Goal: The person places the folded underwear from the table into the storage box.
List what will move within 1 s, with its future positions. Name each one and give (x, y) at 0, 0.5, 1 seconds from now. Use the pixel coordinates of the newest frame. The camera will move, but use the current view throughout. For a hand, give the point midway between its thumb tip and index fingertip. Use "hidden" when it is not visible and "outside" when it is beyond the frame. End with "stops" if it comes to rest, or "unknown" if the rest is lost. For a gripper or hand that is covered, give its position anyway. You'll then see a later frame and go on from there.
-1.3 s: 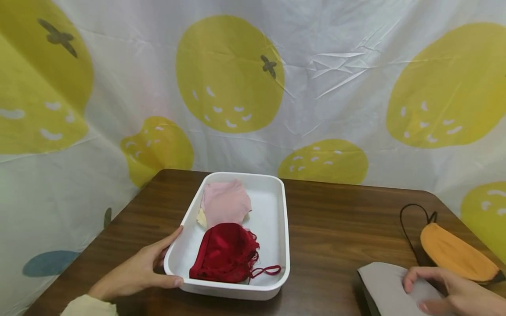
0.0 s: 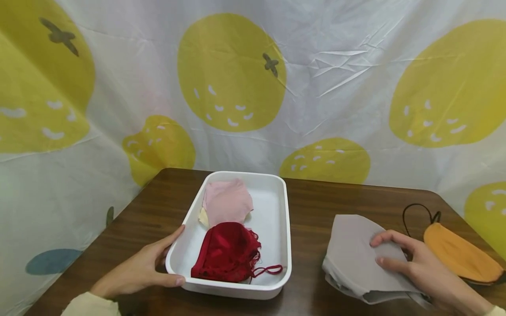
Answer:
folded gray bra: (366, 259) (347, 240) hidden
right hand: (369, 246) (350, 228) unknown

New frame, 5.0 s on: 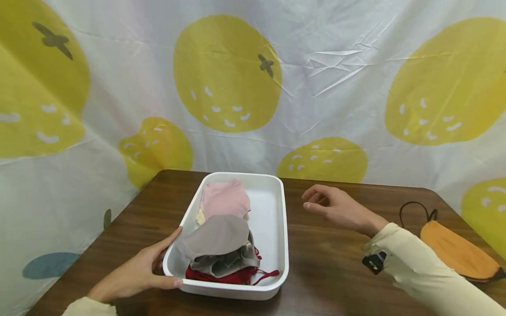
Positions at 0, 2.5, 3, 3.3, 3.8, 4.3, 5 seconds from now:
folded orange bra with black straps: (459, 251) hidden (421, 231) (399, 221) (365, 208) (329, 200) (289, 189)

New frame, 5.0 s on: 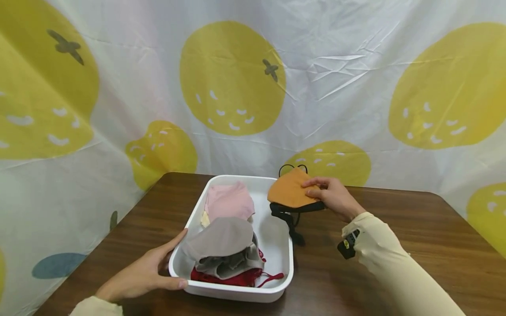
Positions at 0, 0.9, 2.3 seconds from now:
folded orange bra with black straps: (293, 191) (244, 187) (226, 196)
right hand: (303, 187) (259, 182) (236, 191)

